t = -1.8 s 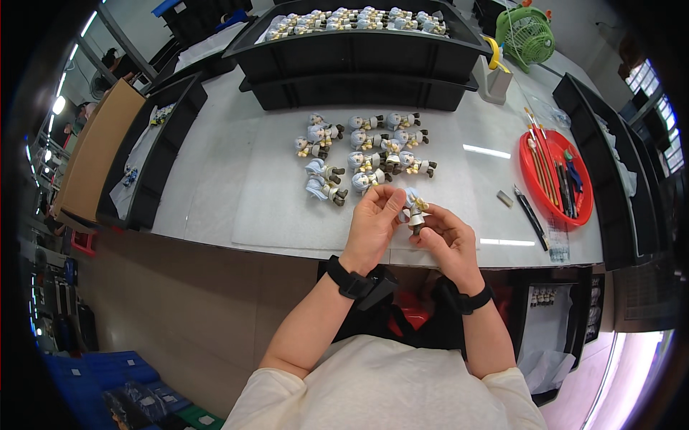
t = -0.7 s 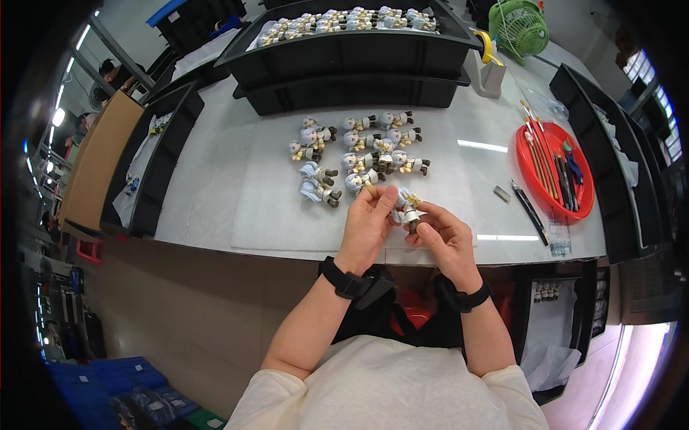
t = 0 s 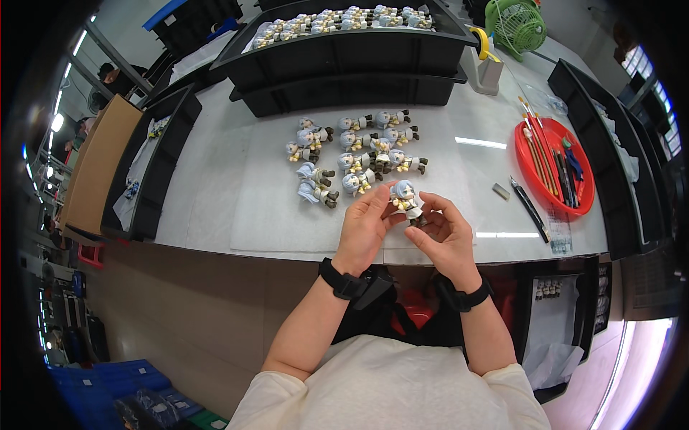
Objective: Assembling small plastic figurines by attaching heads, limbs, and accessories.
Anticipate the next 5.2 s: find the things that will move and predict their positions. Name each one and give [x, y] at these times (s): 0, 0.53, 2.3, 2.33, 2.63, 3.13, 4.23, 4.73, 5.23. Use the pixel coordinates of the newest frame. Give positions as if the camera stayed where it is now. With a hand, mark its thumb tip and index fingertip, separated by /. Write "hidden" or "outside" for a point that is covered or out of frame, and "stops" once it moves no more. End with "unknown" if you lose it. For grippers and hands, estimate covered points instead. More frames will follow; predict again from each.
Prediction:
blue-haired plastic figurine: [408, 202] [409, 202] [410, 207] [410, 207] [406, 205] [473, 246] [566, 287] stops
white tissue paper sheet: [553, 363] [553, 363] [553, 363] [553, 363] [553, 363] [553, 363] [553, 363] [551, 381] [547, 379]
left hand: [386, 192]/[400, 182] [392, 196]/[400, 182] [388, 197]/[399, 180] [389, 197]/[399, 180] [384, 199]/[395, 181] [377, 208]/[384, 190] [363, 204]/[369, 194] [494, 320]/[504, 326] [490, 335]/[499, 339]
right hand: [409, 232]/[420, 196] [412, 229]/[422, 196] [411, 233]/[425, 194] [411, 234]/[425, 194] [408, 231]/[421, 195] [478, 258]/[481, 234] [570, 305]/[577, 299] [525, 390]/[556, 384] [545, 394]/[543, 394]

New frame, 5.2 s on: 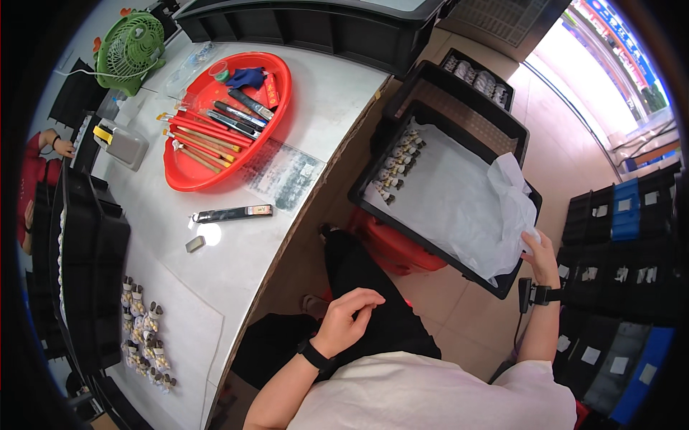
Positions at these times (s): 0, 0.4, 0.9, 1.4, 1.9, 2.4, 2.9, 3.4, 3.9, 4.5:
white tissue paper sheet: [508, 215] [487, 144] [466, 139] [495, 162] [491, 170] [491, 160] [424, 120] [386, 145] [379, 150] [370, 179]
left hand: [369, 306]/[381, 300] [403, 281]/[412, 259] [402, 253]/[403, 223] [409, 222]/[405, 198] [412, 210]/[396, 193] [456, 250]/[446, 210] [408, 178]/[409, 176] [325, 196]/[318, 188] [342, 194]/[343, 194] [369, 230]/[371, 229]
right hand: [521, 237]/[520, 234] [505, 142]/[487, 129] [506, 133]/[489, 116] [532, 168]/[513, 150] [528, 171]/[513, 158] [529, 167]/[512, 153] [438, 128]/[429, 122] [420, 162]/[424, 139] [372, 141]/[378, 120] [432, 114]/[436, 103]

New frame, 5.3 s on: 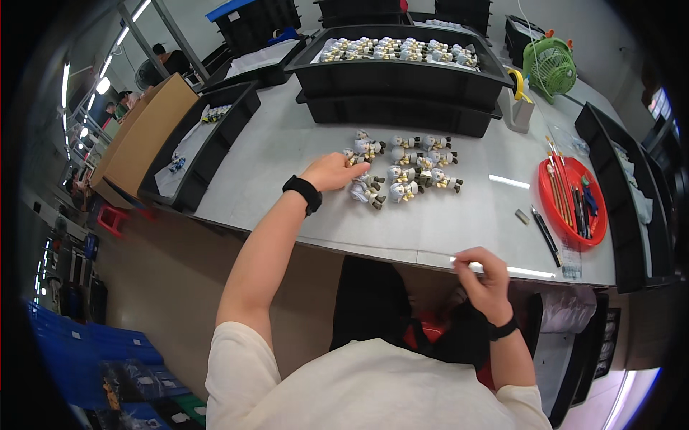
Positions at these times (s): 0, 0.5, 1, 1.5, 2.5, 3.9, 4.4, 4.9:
blue-haired plastic figurine: [366, 180] [370, 177] [444, 208] stops
left hand: [360, 174]/[345, 176] [375, 168]/[357, 165] [437, 207]/[440, 188] [428, 207]/[432, 195] stops
right hand: [462, 263]/[461, 256] [436, 231]/[434, 225] [454, 231]/[448, 206] [455, 225]/[443, 210] stops

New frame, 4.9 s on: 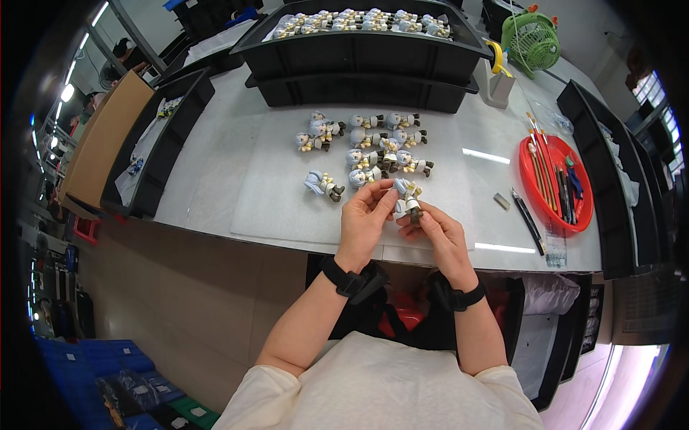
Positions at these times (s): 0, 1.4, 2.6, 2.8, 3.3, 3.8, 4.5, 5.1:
left hand: [394, 192]/[395, 182] [397, 201]/[394, 185] [399, 203]/[398, 184] [398, 203]/[399, 185] [400, 205]/[402, 186] [399, 198]/[400, 184] stops
right hand: [424, 214]/[408, 202] [435, 204]/[420, 198] [422, 210]/[414, 197] stops

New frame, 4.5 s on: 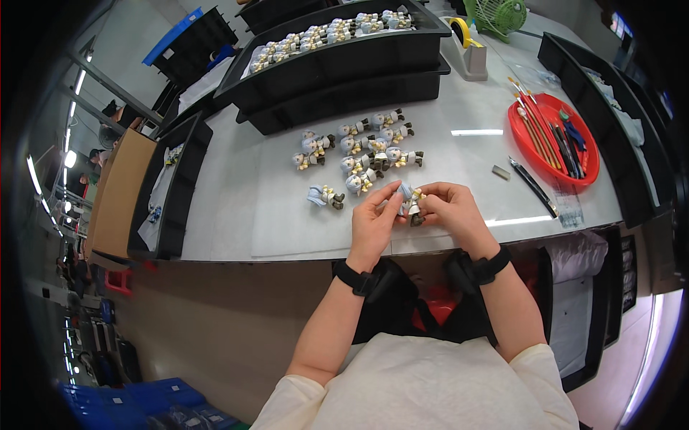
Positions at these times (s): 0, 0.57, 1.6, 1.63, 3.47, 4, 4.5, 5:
blue-haired plastic figurine: [411, 202] [412, 197] [428, 194] [427, 194] [415, 200] [410, 191] stops
left hand: [400, 196]/[401, 185] [401, 193]/[403, 178] [417, 192]/[422, 179] [418, 193]/[422, 179] [398, 197]/[403, 183] [387, 194]/[395, 178] [397, 193]/[398, 181] [390, 190]/[396, 179]
right hand: [424, 200]/[419, 194] [420, 198]/[415, 186] [437, 198]/[432, 178] [436, 199]/[432, 179] [421, 225]/[431, 190] [423, 210]/[424, 204] [433, 200]/[422, 214] [421, 212]/[424, 202]

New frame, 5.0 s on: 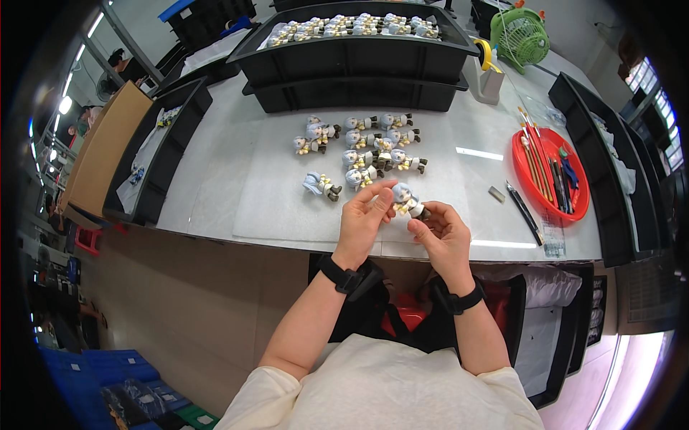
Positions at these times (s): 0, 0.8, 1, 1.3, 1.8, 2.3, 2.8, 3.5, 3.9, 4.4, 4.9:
blue-haired plastic figurine: [408, 201] [407, 208] [402, 211] [394, 205] [478, 240] [517, 321] hidden hidden hidden hidden hidden
blue-haired plastic figurine: [321, 185] [321, 185] [321, 185] [321, 185] [321, 185] [321, 185] [321, 185] [328, 192] [399, 204] [406, 207] [408, 205]
left hand: [389, 193]/[395, 183] [392, 205]/[400, 184] [388, 208]/[399, 186] [383, 213]/[390, 192] [380, 213]/[392, 194] [376, 212]/[385, 195] [399, 226]/[409, 214] [315, 205]/[334, 183] [384, 208]/[386, 172] [386, 190]/[400, 183] [391, 197]/[400, 183]
right hand: [415, 220]/[418, 211] [432, 220]/[430, 206] [421, 220]/[420, 207] [408, 223]/[412, 206] [473, 267]/[484, 229] [515, 329]/[522, 320] [516, 321]/[518, 317] [429, 264]/[432, 256] [413, 228]/[409, 203] [410, 233]/[415, 208] [423, 223]/[419, 205]

